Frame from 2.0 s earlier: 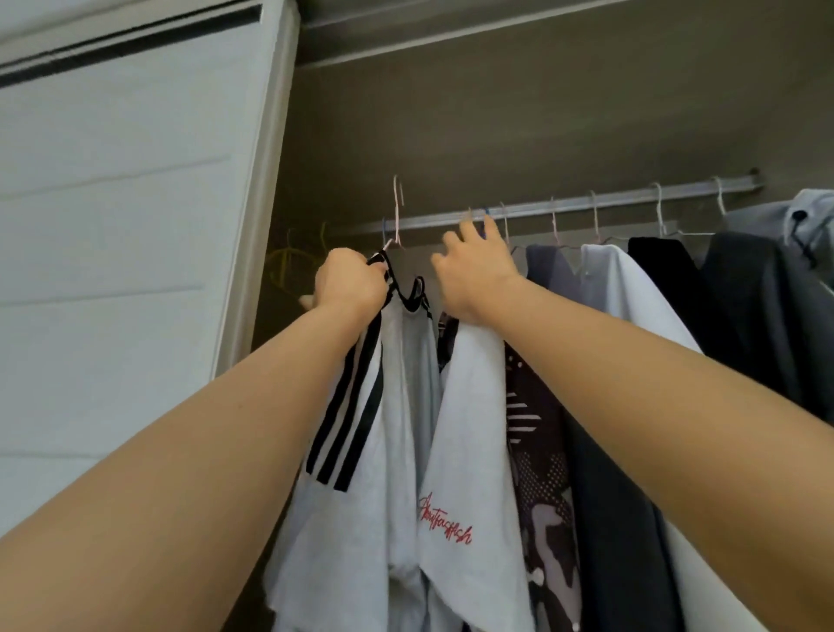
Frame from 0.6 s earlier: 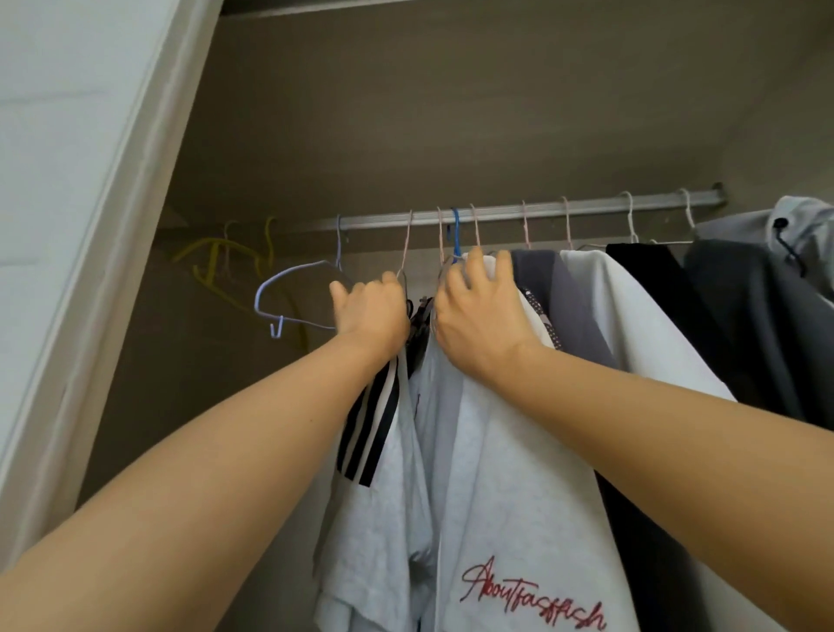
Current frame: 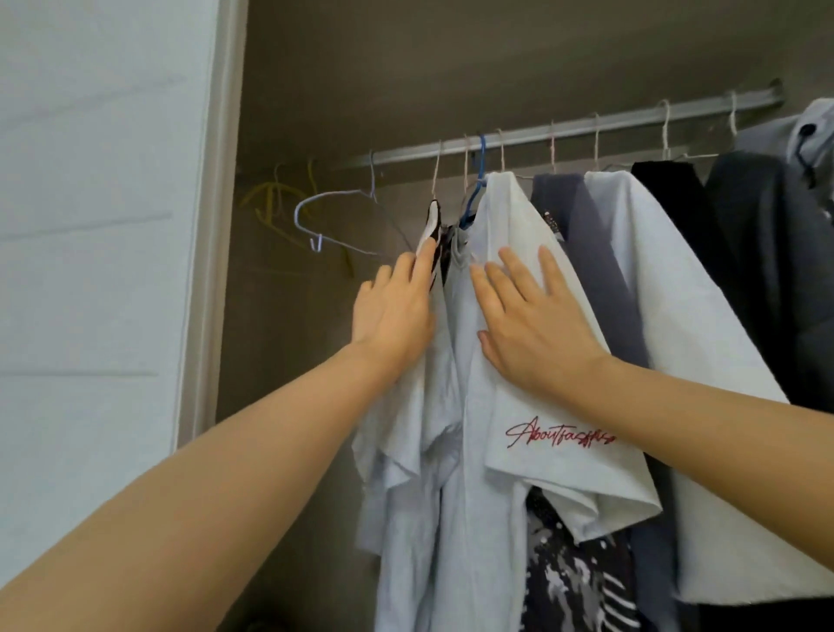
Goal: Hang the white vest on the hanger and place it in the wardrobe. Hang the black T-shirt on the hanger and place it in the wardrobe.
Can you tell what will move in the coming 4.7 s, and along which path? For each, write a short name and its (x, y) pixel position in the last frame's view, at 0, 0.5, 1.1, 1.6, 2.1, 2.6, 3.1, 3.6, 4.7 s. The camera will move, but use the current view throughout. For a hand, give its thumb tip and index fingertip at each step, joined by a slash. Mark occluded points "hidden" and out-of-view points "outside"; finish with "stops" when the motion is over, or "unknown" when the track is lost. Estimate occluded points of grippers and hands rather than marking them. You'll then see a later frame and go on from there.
white vest with black stripes: (414, 424) outside stops
left hand: (421, 299)/(427, 233) (390, 493)/(382, 409) unknown
right hand: (487, 326)/(486, 265) (439, 513)/(430, 419) unknown

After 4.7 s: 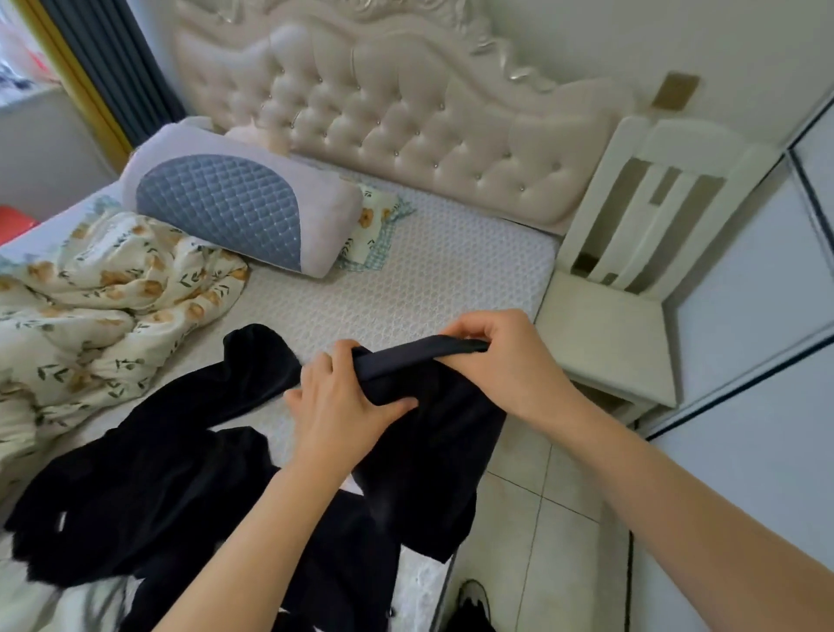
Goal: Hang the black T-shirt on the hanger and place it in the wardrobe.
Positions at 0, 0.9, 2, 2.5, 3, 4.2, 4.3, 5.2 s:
black T-shirt with pink print: (424, 443) (664, 516) outside outside hidden hidden hidden hidden
left hand: (416, 395)/(364, 354) (550, 395)/(578, 394) (647, 565)/(687, 612) outside unknown
right hand: (431, 347)/(428, 355) (780, 514)/(796, 555) outside outside unknown

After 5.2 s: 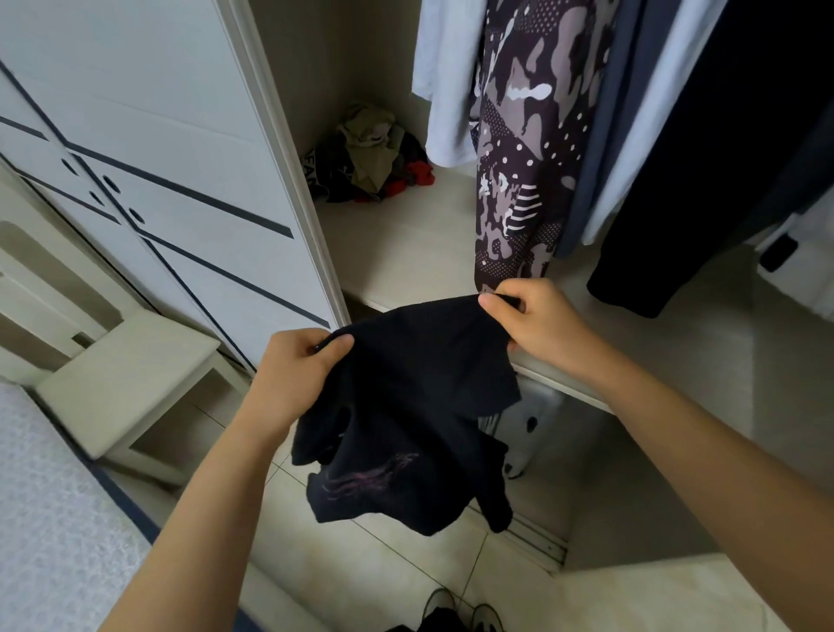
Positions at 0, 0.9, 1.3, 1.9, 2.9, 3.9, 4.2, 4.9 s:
black T-shirt with pink print: (410, 410) (417, 431) (428, 420) (414, 435) (406, 423) (288, 162) outside outside
left hand: (349, 333)/(338, 366) (375, 270)/(371, 294) (383, 304)/(402, 322) (349, 386)/(357, 388) (311, 316)/(319, 356) outside outside unknown
right hand: (481, 296)/(513, 322) (408, 368)/(407, 380) (405, 331)/(409, 338) (440, 285)/(430, 293) (496, 356)/(506, 352) outside outside unknown

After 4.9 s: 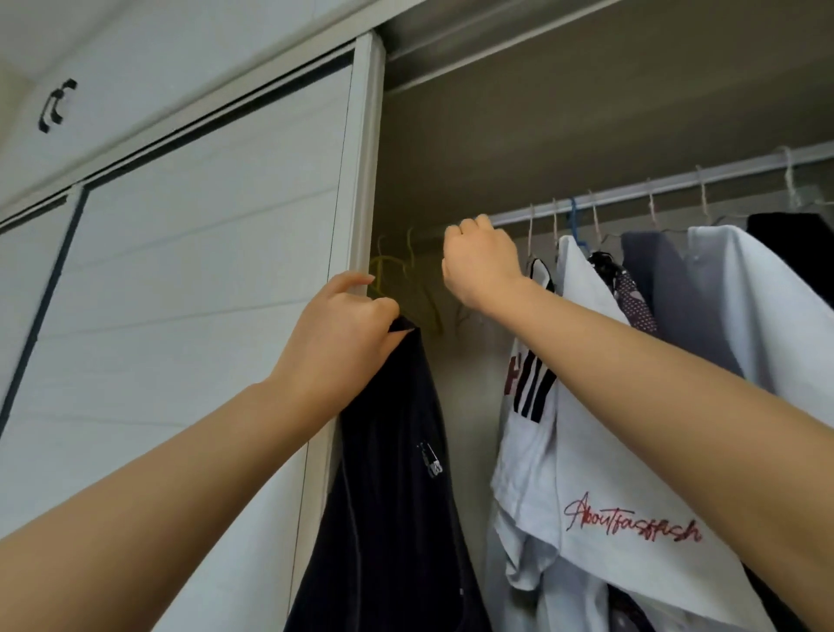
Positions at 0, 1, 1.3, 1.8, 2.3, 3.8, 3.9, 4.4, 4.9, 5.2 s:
black T-shirt with pink print: (391, 502) (396, 482) (385, 484) (386, 486) (386, 538) hidden hidden hidden hidden hidden
lavender wire hanger: (465, 306) (468, 289) (494, 280) (491, 288) (494, 396) hidden hidden hidden hidden hidden
left hand: (408, 327)/(385, 330) (405, 326)/(381, 333) (404, 332)/(380, 337) (397, 338)/(374, 342) (389, 341)/(364, 347) outside outside unknown
right hand: (453, 254)/(458, 237) (482, 266)/(462, 274) (497, 273)/(487, 271) (477, 299)/(476, 295) (479, 330)/(473, 338) unknown

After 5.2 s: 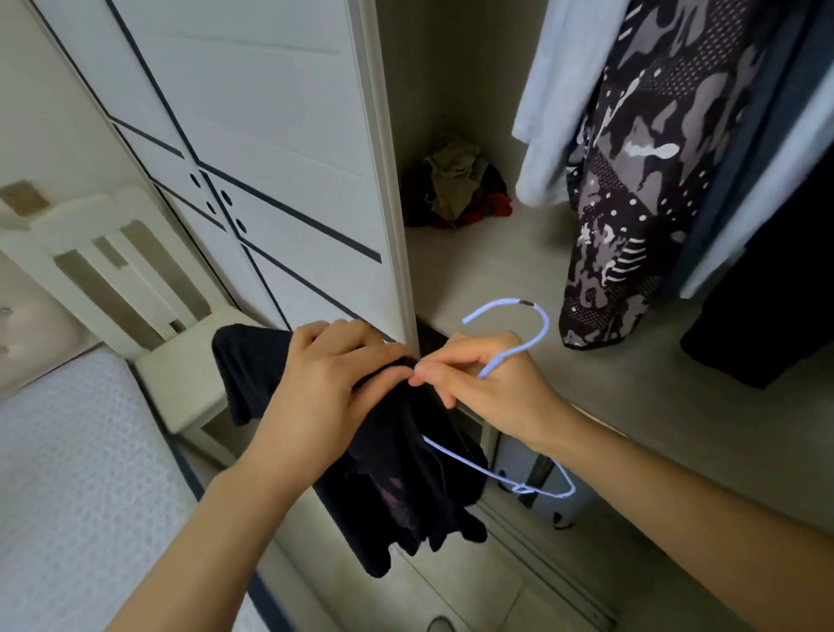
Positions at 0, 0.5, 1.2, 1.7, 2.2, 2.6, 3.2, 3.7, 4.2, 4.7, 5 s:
black T-shirt with pink print: (378, 463) (368, 469) (355, 486) (366, 475) (384, 470) (388, 495) (412, 497) (399, 490) (402, 507) (401, 547) (412, 548)
lavender wire hanger: (463, 404) (420, 375) (409, 389) (385, 399) (376, 393) (415, 412) (423, 420) (423, 411) (440, 440) (460, 479) (467, 474)
left hand: (403, 364)/(409, 348) (366, 373)/(373, 362) (356, 388)/(362, 379) (328, 399)/(335, 389) (316, 404)/(316, 403) (353, 425)/(356, 424) (315, 425)/(311, 426) (304, 423)/(305, 428) (319, 437)/(314, 434) (334, 460)/(335, 463) (337, 469)/(336, 473)
right hand: (417, 367)/(410, 383) (441, 399)/(428, 384) (376, 501)/(370, 462) (497, 479)/(478, 444) (532, 447)/(515, 419) (486, 424)/(479, 426) (505, 434)/(487, 414) (538, 419)/(514, 383) (529, 436)/(531, 437) (547, 495)/(563, 507) (523, 451)/(523, 441)

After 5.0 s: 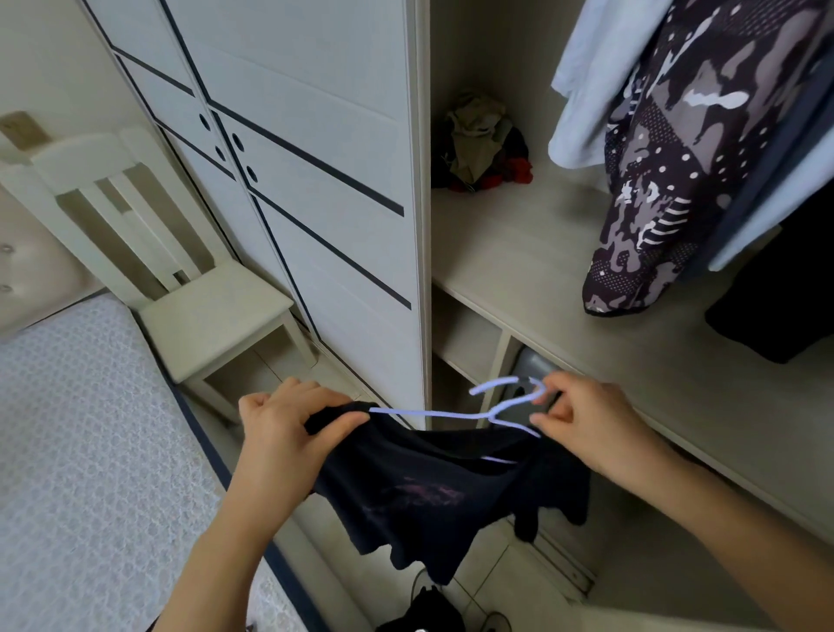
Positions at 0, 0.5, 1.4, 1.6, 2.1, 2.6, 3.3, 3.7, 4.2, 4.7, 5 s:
black T-shirt with pink print: (427, 493) (429, 473) (455, 438) (445, 429) (450, 338) (632, 241) outside outside outside outside outside
lavender wire hanger: (485, 427) (465, 396) (450, 365) (442, 346) (451, 207) outside outside hidden hidden hidden hidden
left hand: (360, 412)/(357, 416) (332, 395)/(336, 388) (372, 377)/(386, 366) (372, 347)/(378, 354) (374, 192)/(385, 195) outside outside unknown
right hand: (538, 411)/(539, 401) (559, 388)/(575, 421) (550, 347)/(555, 378) (553, 339)/(548, 357) (557, 202)/(527, 215) outside outside unknown

